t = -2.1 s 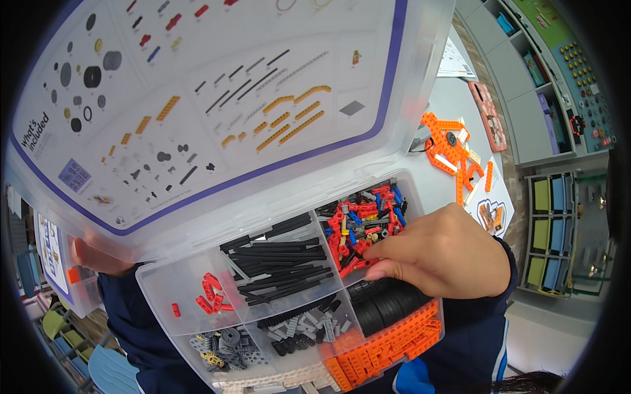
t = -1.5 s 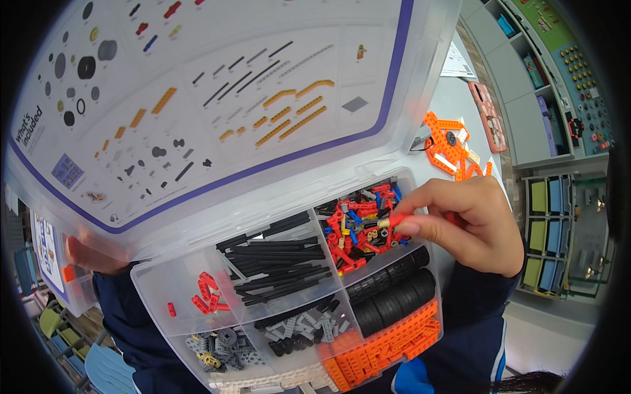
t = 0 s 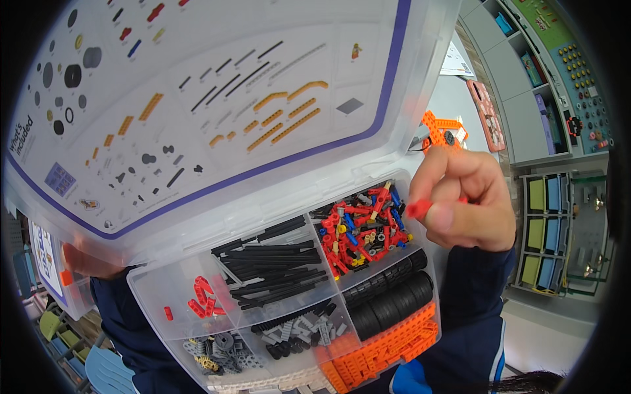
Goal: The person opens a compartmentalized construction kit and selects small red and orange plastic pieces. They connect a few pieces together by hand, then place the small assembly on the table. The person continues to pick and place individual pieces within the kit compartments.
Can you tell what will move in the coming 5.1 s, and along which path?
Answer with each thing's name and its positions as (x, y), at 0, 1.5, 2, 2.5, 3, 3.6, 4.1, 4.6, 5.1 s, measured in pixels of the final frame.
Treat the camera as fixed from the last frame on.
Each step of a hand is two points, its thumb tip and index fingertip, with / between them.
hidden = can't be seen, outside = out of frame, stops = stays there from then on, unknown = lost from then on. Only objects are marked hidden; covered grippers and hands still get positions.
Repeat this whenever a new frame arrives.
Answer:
right hand: (426, 221)/(414, 213) (406, 255)/(356, 232) (404, 266)/(357, 255) (399, 256)/(368, 251) (394, 247)/(346, 229) (429, 230)/(395, 226) (430, 232)/(395, 224) (411, 211)/(389, 196) (403, 200)/(418, 196)

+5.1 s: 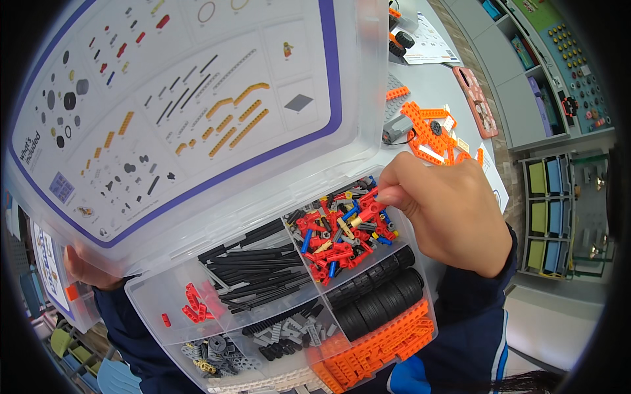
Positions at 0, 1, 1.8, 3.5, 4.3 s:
clear compartment kit box with hinged lid: (251, 222) (254, 213) (246, 205) stops
red connector with tan pin: hidden hidden (78, 308) (284, 334) (285, 291)
left hand: (68, 250)/(83, 199) (91, 174)/(102, 154) (62, 300)/(63, 283) (280, 331)/(258, 352) (286, 289)/(287, 304)
right hand: (384, 196)/(400, 191) (362, 169)/(374, 184) (113, 303)/(153, 311) (297, 356)/(311, 325) (302, 295)/(285, 279)

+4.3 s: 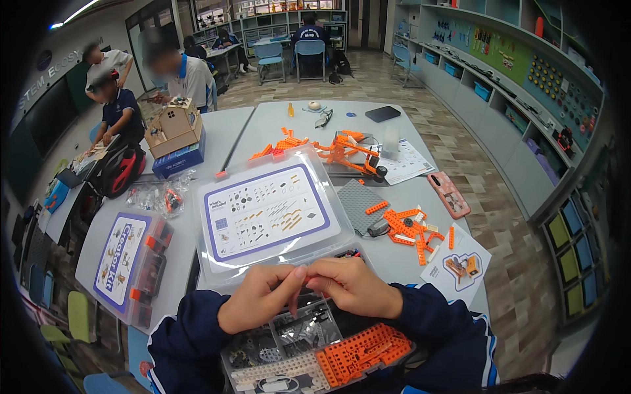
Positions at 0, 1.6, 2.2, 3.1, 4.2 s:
left hand: (305, 271)/(305, 296) (308, 279)/(309, 279) (315, 287)/(305, 286) (309, 295)/(292, 291) (312, 286)/(282, 288)
right hand: (311, 282)/(305, 277) (322, 293)/(326, 287) (314, 293)/(339, 291) (318, 294)/(341, 288) (489, 157)/(487, 163)

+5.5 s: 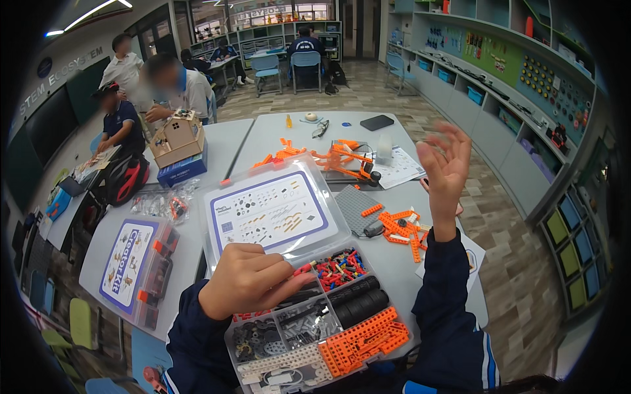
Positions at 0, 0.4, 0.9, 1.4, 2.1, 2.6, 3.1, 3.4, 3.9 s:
red connector with tan pin: (304, 269) (301, 267) (296, 261) (296, 260) (298, 260) (294, 262) (286, 270) (280, 275) (272, 274)
left hand: (308, 281)/(280, 282) (305, 279)/(274, 280) (299, 273)/(278, 271) (297, 271)/(282, 265) (295, 271)/(283, 265) (292, 273)/(278, 266) (283, 282)/(269, 272) (277, 287)/(261, 276) (273, 288)/(249, 280)
right hand: (432, 145)/(430, 157) (417, 143)/(433, 119) (397, 77)/(416, 76) (391, 69)/(412, 81) (374, 71)/(395, 78) (375, 75)/(401, 80) (370, 75)/(400, 80) (372, 72)/(405, 78) (399, 89)/(396, 96)

